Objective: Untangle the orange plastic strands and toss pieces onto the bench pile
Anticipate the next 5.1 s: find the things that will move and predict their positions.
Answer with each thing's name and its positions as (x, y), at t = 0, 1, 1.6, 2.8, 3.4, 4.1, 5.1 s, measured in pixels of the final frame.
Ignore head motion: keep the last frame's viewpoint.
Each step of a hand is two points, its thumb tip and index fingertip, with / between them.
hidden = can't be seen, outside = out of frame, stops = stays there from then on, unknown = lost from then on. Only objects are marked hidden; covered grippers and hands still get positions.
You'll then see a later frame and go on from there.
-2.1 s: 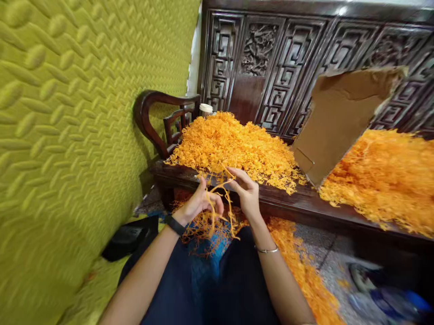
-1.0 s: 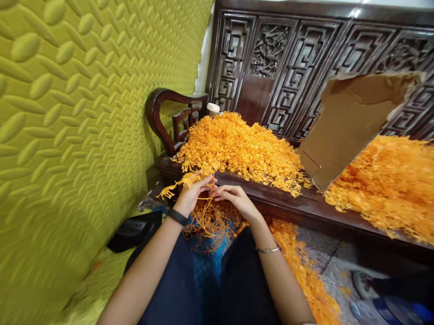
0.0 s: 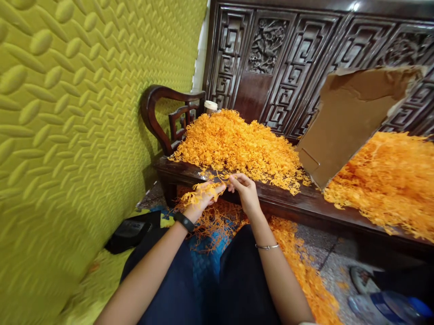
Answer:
tangled bunch of orange plastic strands: (205, 190) (212, 192) (212, 194) (208, 190) (219, 199) (216, 197) (227, 198)
left hand: (227, 187)/(221, 190) (229, 190)/(220, 194) (228, 191)/(219, 194) (226, 189)/(221, 191) (227, 199)/(221, 203) (232, 200)/(221, 198) (236, 192)/(230, 201)
right hand: (231, 177)/(230, 180) (240, 170)/(235, 186) (244, 173)/(243, 179) (249, 167)/(239, 174) (276, 166)/(265, 171) (259, 172)/(253, 172) (257, 171)/(257, 174)

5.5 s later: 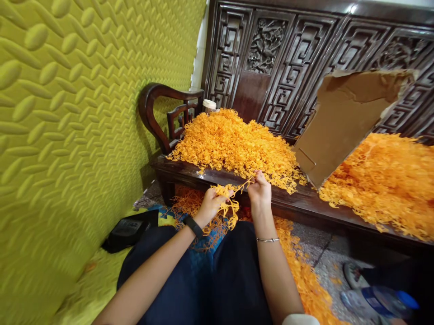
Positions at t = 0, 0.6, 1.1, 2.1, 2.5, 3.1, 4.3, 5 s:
tangled bunch of orange plastic strands: (227, 199) (228, 199) (195, 189) (197, 185) (213, 188) (189, 186) (203, 199) (220, 193)
left hand: (234, 192)/(229, 199) (233, 195)/(225, 201) (215, 183)/(209, 193) (218, 184)/(214, 193) (224, 189)/(220, 193) (211, 186)/(206, 195) (224, 195)/(219, 194) (227, 196)/(227, 197)
right hand: (254, 173)/(259, 172) (277, 167)/(278, 169) (267, 176)/(267, 174) (233, 174)/(235, 177) (244, 170)/(245, 174) (272, 173)/(271, 172) (225, 190)/(224, 182) (239, 177)/(238, 180)

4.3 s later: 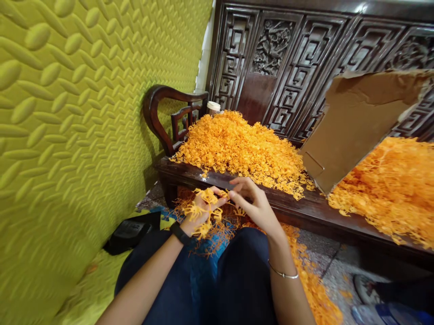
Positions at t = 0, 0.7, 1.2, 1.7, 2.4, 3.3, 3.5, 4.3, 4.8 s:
tangled bunch of orange plastic strands: (207, 204) (225, 198) (233, 195) (237, 201) (222, 192) (230, 205) (207, 192) (219, 185) (224, 192)
left hand: (228, 200)/(223, 198) (232, 201)/(231, 202) (236, 198)/(233, 204) (239, 201)/(238, 206) (236, 198)/(234, 207) (230, 202)/(226, 211) (223, 198)/(220, 209) (232, 197)/(228, 208) (233, 201)/(230, 214)
right hand: (230, 195)/(229, 187) (244, 182)/(243, 184) (249, 177)/(250, 177) (261, 175)/(262, 176) (270, 176)/(270, 172) (277, 172)/(275, 175) (316, 171)/(314, 171) (228, 190)/(228, 188) (233, 182)/(235, 176)

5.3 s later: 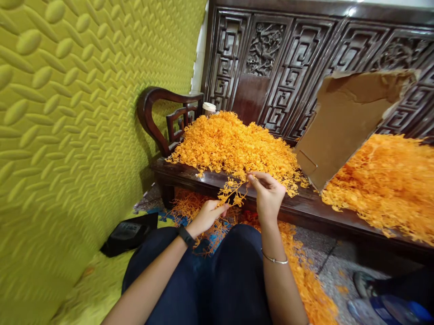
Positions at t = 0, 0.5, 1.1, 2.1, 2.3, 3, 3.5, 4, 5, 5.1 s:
tangled bunch of orange plastic strands: (232, 191) (216, 182) (194, 163) (226, 179) (227, 181) (227, 178) (231, 175) (238, 193) (235, 184) (236, 179)
left hand: (232, 204)/(225, 218) (221, 191)/(216, 205) (201, 174)/(197, 186) (237, 188)/(234, 200) (236, 191)/(232, 202) (235, 186)/(230, 198) (239, 186)/(235, 199) (245, 196)/(238, 210) (243, 194)/(236, 207) (242, 190)/(235, 203)
right hand: (249, 175)/(249, 175) (226, 150)/(226, 155) (195, 128)/(198, 137) (246, 138)/(242, 142) (248, 140)/(247, 141) (229, 159)/(234, 163) (237, 157)/(240, 157) (270, 127)/(266, 130) (232, 167)/(239, 167) (233, 157)/(239, 161)

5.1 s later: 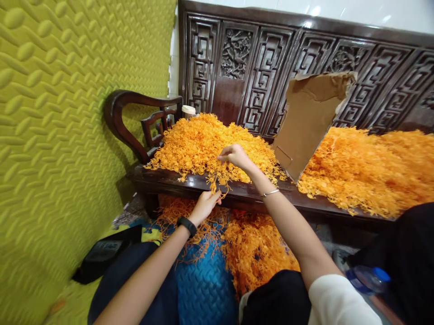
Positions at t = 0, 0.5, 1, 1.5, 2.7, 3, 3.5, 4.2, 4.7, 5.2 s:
tangled bunch of orange plastic strands: (218, 180) (214, 171) (197, 180) (210, 188) (199, 181) (201, 180) (195, 180) (199, 179) (210, 178) (212, 176)
left hand: (224, 190)/(219, 204) (218, 179)/(216, 194) (204, 184)/(201, 199) (207, 196)/(204, 207) (207, 182)/(206, 194) (207, 184)/(206, 194) (205, 184)/(204, 194) (206, 181)/(205, 194) (214, 181)/(212, 194) (215, 181)/(216, 194)
right hand: (213, 158)/(220, 161) (225, 140)/(223, 145) (234, 149)/(237, 146) (204, 182)/(207, 180) (208, 179)/(204, 180) (203, 181)/(195, 177) (199, 179)/(197, 180) (203, 168)/(200, 168) (213, 152)/(215, 159) (220, 144)/(217, 147)

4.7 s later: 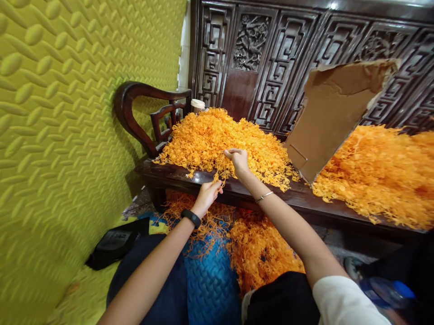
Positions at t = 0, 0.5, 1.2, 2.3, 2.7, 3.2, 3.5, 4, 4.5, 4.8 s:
tangled bunch of orange plastic strands: (220, 175) (221, 173) (208, 174) (190, 174) (192, 175) (188, 174) (189, 174) (190, 176) (192, 180) (194, 182)
left hand: (224, 179)/(221, 192) (224, 179)/(225, 193) (218, 175)/(217, 184) (209, 176)/(205, 176) (210, 179)/(207, 177) (207, 173)/(203, 174) (208, 175)/(203, 174) (210, 179)/(208, 175) (211, 184)/(210, 180) (210, 191)/(212, 183)
right hand: (224, 149)/(225, 156) (230, 140)/(227, 143) (235, 145)/(237, 146) (213, 174)/(216, 180) (214, 174)/(219, 181) (210, 176)/(212, 178) (211, 177)/(212, 177) (215, 180)/(217, 185) (213, 186)/(217, 191) (215, 189)/(217, 191)

